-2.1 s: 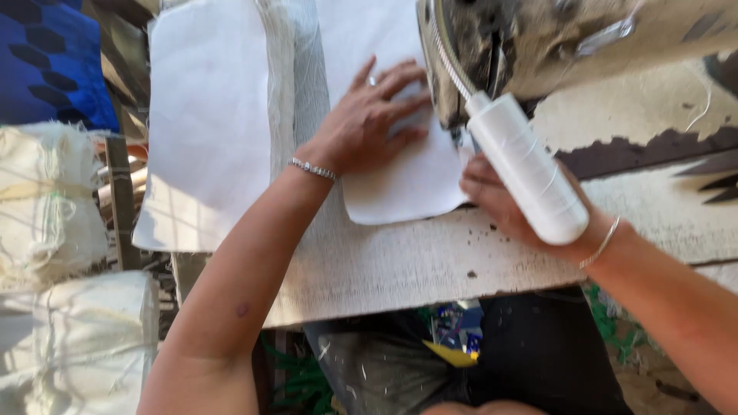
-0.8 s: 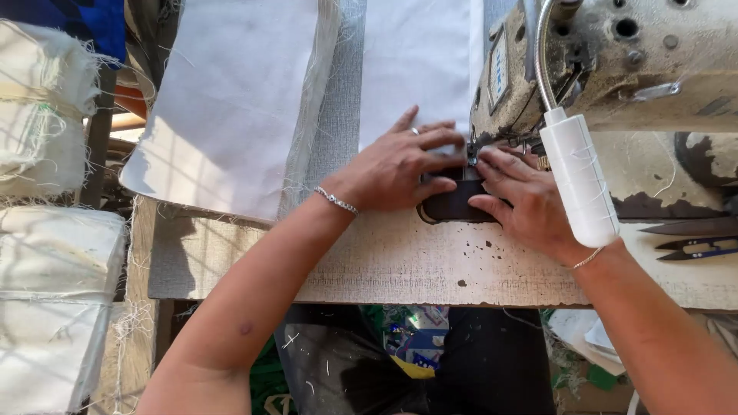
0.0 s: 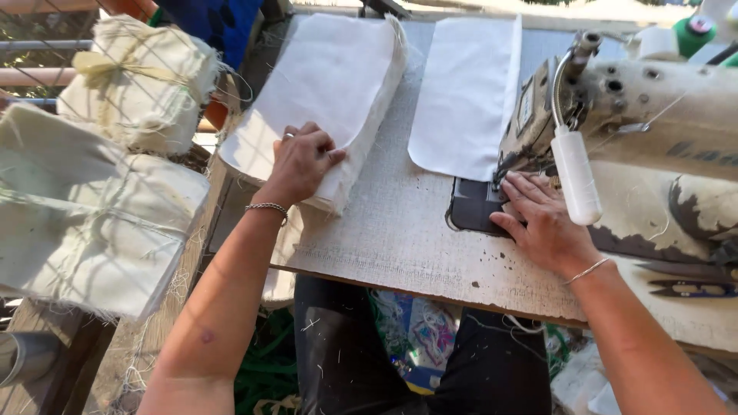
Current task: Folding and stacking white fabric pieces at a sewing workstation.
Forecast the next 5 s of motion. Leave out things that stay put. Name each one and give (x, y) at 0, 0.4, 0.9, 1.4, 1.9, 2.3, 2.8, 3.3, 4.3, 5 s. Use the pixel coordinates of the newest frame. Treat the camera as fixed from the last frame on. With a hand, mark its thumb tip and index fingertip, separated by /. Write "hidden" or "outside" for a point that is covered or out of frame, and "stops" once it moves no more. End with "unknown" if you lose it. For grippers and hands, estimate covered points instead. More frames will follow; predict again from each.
white fabric piece: (314, 95) (352, 196) (427, 238) (401, 242) (429, 233) (427, 237) (423, 234) (422, 234) (385, 255) (423, 250)
left hand: (345, 155)/(332, 156) (384, 240)/(390, 243) (370, 304)/(377, 288) (316, 293)/(340, 280) (344, 269)/(358, 265) (475, 317)/(494, 301) (492, 303)/(494, 305) (485, 297)/(488, 296) (448, 275)/(454, 276) (485, 256)/(496, 236)
right hand: (492, 221)/(502, 188) (410, 255)/(393, 227) (472, 309)/(455, 289) (500, 325)/(489, 314) (537, 304)/(531, 296) (529, 306)/(529, 300) (536, 318)/(539, 306) (544, 303)/(556, 310) (485, 224)/(504, 221) (490, 241)/(493, 216)

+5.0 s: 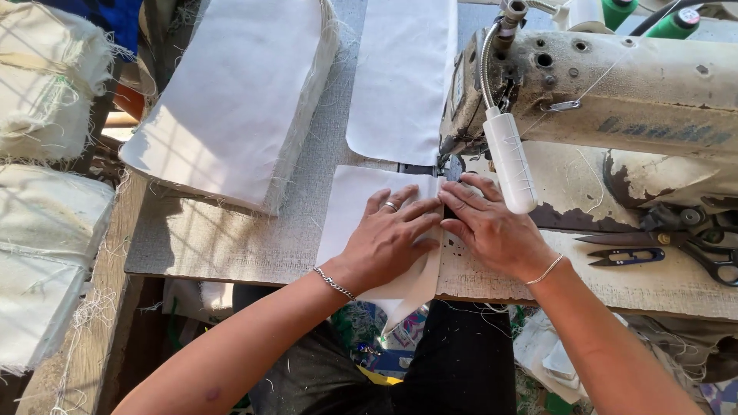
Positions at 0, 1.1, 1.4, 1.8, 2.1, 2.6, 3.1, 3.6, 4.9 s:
white fabric piece: (375, 240) (381, 242) (385, 246) (383, 271) (387, 276) (386, 275) (380, 282) (379, 273) (380, 265)
left hand: (437, 241)/(446, 219) (437, 227)/(440, 207) (423, 352)/(414, 341) (424, 383)/(413, 377) outside (417, 387)/(419, 374) (431, 401)/(425, 404) (421, 394)/(424, 400) (421, 400)/outside
right hand: (440, 225)/(442, 198) (415, 335)/(423, 319) (415, 339)/(410, 328) (426, 353)/(425, 349) (435, 365)/(437, 371) (446, 395)/(439, 393) outside (422, 380)/(427, 384) (416, 386)/(423, 402)

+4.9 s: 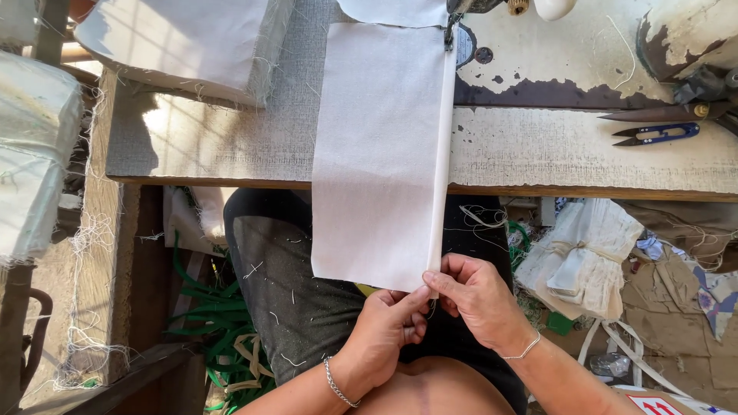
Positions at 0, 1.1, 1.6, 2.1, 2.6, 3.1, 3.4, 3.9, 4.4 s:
white fabric piece: (382, 156) (370, 171) (372, 179) (363, 140) (366, 81) (380, 67) (384, 66) (387, 9) outside
left hand: (428, 287)/(427, 306) (422, 187)/(448, 150) (422, 199)/(456, 171) (422, 142)/(451, 122) (430, 112)/(452, 101) (417, 175)/(441, 147) (417, 176)/(440, 153) (419, 108)/(443, 94) (420, 66)/(444, 30)
right hand: (423, 275)/(430, 290) (442, 301)/(434, 297) (438, 289)/(438, 281) (448, 232)/(442, 227) (446, 161)/(439, 156) (444, 180)/(442, 153) (441, 185)/(443, 156) (440, 128)/(448, 107) (448, 97)/(453, 56)

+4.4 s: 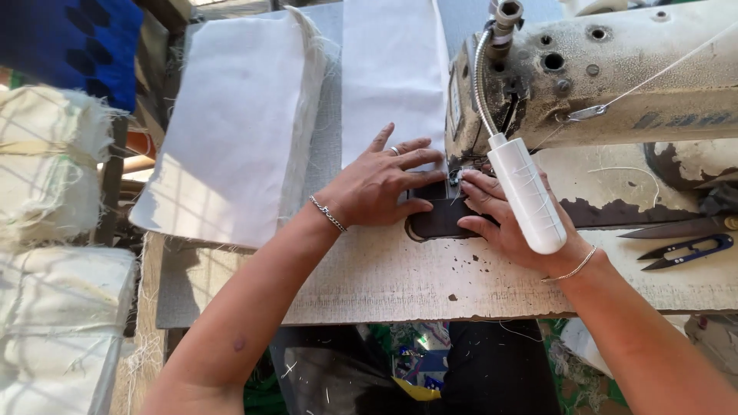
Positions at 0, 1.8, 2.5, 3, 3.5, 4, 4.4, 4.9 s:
white fabric piece: (227, 130) (177, 114) (291, 254) (440, 259) (434, 239) (429, 243) (424, 239) (421, 237)
left hand: (430, 201)/(449, 169) (239, 217)/(224, 209) (364, 357)/(389, 356) (342, 350)/(352, 339) (338, 311)/(335, 315) (453, 340)/(474, 321) (490, 303)/(491, 304) (479, 304)/(485, 307)
right hand: (461, 224)/(461, 182) (442, 201)/(431, 186) (397, 306)/(343, 302) (525, 323)/(512, 304) (541, 301)/(526, 288) (541, 283)/(532, 279) (560, 302)/(553, 287) (559, 299)/(563, 294)

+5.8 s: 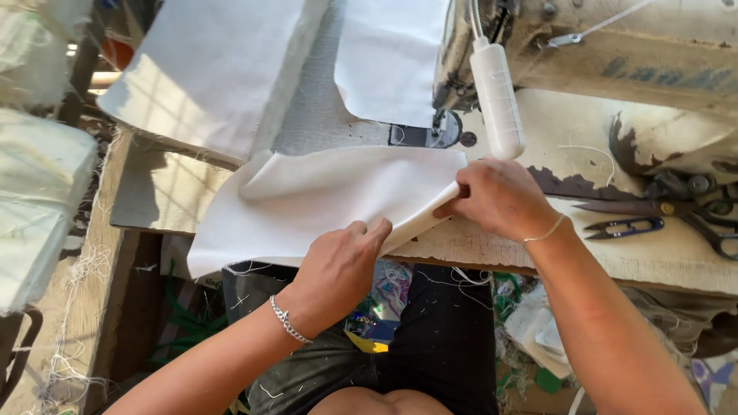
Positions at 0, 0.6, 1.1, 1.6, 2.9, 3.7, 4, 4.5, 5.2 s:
white fabric piece: (329, 207) (326, 195) (366, 211) (378, 220) (377, 218) (381, 239) (376, 241) (371, 233) (366, 249)
left hand: (365, 249)/(377, 241) (383, 234)/(415, 228) (422, 226)/(436, 194) (435, 216)/(443, 179) (403, 324)/(392, 320) (413, 351)/(432, 348) (411, 349)/(422, 349) (409, 353)/(407, 365) (406, 272)/(420, 257)
right hand: (435, 210)/(468, 205) (424, 191)/(469, 178) (447, 186)/(437, 170) (462, 167)/(438, 153) (411, 300)/(411, 285) (429, 336)/(428, 320) (433, 368)/(439, 371) (435, 384)/(435, 375) (414, 395)/(400, 371)

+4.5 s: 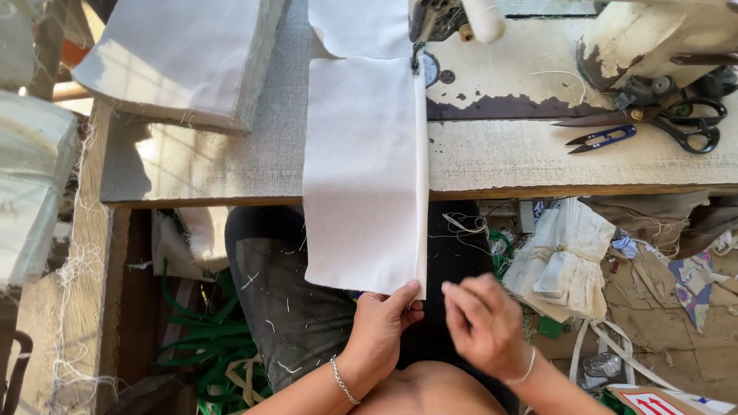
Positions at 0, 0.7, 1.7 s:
left hand: (418, 283)/(417, 296) (405, 199)/(416, 182) (419, 162)/(433, 118)
right hand: (448, 296)/(447, 286) (432, 296)/(415, 282) (426, 288)/(414, 277)

